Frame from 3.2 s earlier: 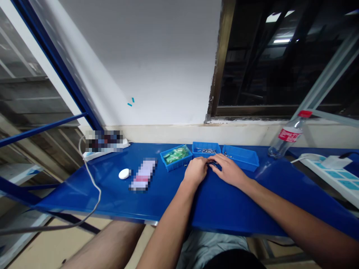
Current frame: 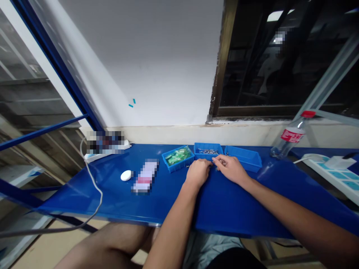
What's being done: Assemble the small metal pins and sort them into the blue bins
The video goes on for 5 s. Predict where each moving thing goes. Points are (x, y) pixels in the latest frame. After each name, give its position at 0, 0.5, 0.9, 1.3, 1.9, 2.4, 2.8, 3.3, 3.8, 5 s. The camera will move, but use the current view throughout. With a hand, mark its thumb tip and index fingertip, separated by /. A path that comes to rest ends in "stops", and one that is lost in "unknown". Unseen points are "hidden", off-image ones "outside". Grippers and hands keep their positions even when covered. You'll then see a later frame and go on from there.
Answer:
left hand: (208, 167)/(214, 167) (206, 166)/(212, 163) (209, 163)/(212, 158) (216, 159)/(214, 155) (214, 164)/(214, 152) (214, 158)/(210, 148) (215, 159)/(213, 151) (212, 169)/(215, 167) (206, 166)/(212, 167) (209, 162)/(211, 151)
right hand: (213, 159)/(215, 166) (214, 162)/(211, 162) (215, 164)/(214, 162) (217, 161)/(216, 160) (214, 161)/(215, 164) (214, 162)/(212, 163) (215, 160)/(214, 162) (218, 154)/(218, 158) (216, 154)/(216, 158) (215, 161)/(214, 159)

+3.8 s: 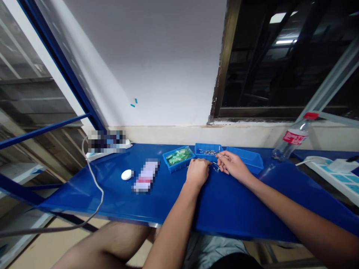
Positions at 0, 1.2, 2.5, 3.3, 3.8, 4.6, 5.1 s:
left hand: (207, 167)/(213, 167) (210, 162)/(212, 151) (216, 161)/(212, 149) (214, 165)/(213, 151) (216, 170)/(219, 155) (215, 160)/(215, 149) (214, 167)/(217, 162)
right hand: (217, 154)/(217, 159) (215, 162)/(215, 160) (217, 161)/(215, 160) (215, 162)/(216, 164) (214, 165)/(219, 168) (214, 163)/(214, 164) (219, 156)/(217, 158)

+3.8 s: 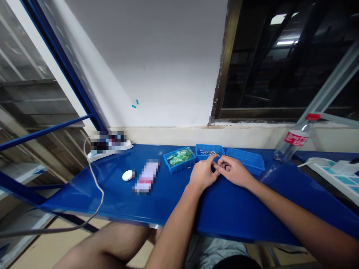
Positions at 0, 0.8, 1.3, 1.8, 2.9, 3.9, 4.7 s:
left hand: (217, 171)/(220, 156) (216, 161)/(216, 150) (216, 168)/(219, 163) (215, 171)/(217, 170) (214, 163)/(217, 158) (214, 163)/(215, 154) (219, 161)/(217, 156)
right hand: (215, 166)/(220, 169) (216, 164)/(215, 165) (220, 157)/(218, 159) (218, 157)/(218, 164) (216, 165)/(217, 162) (219, 163)/(219, 163) (221, 163)/(219, 161)

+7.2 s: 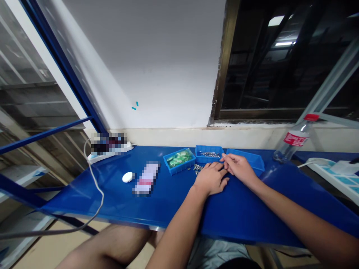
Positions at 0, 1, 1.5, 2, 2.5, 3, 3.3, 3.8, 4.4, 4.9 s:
left hand: (228, 180)/(228, 172) (210, 171)/(214, 170) (214, 162)/(215, 159) (218, 161)/(217, 159) (219, 161)/(216, 158) (215, 164)/(211, 151) (217, 168)/(217, 154) (216, 161)/(210, 149) (218, 174)/(219, 171) (217, 175)/(221, 173)
right hand: (223, 155)/(222, 162) (224, 155)/(222, 162) (218, 162)/(219, 161) (217, 165)/(219, 162) (220, 164)/(220, 160) (217, 165)/(217, 164) (218, 163)/(220, 167) (216, 165)/(216, 170) (224, 155)/(220, 157) (222, 157)/(222, 164)

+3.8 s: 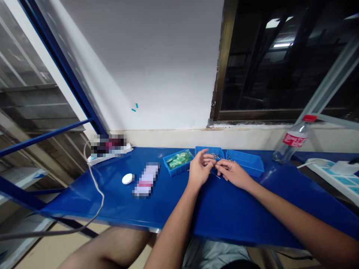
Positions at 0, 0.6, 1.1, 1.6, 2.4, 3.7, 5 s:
left hand: (216, 162)/(209, 150) (217, 175)/(219, 172) (217, 176)/(220, 174) (211, 166)/(214, 167) (216, 171)/(220, 166) (215, 168)/(216, 156) (205, 157)/(209, 154)
right hand: (216, 166)/(216, 171) (223, 156)/(220, 158) (221, 158)/(222, 165) (216, 173)/(213, 172) (220, 166)/(220, 162) (216, 165)/(217, 167) (219, 157)/(219, 165)

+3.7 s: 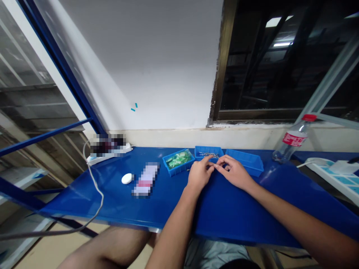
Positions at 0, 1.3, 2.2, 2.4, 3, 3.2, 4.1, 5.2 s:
small metal pin assembly: (214, 165) (218, 157) hidden hidden hidden hidden hidden hidden
pile of loose metal pins: hidden hidden (201, 171) (203, 171) (208, 170) (210, 171) (207, 172) (208, 175)
left hand: (214, 168)/(215, 156) (205, 156)/(209, 154) (203, 175)/(196, 163) (207, 177)/(199, 164) (214, 180)/(208, 166) (215, 180)/(211, 164) (213, 181)/(210, 162) (209, 173)/(212, 157)
right hand: (216, 165)/(217, 167) (219, 157)/(218, 164) (217, 161)/(218, 170) (216, 162)/(217, 170) (214, 165)/(214, 167) (214, 168)/(212, 165) (208, 176)/(206, 175) (209, 168)/(208, 166)

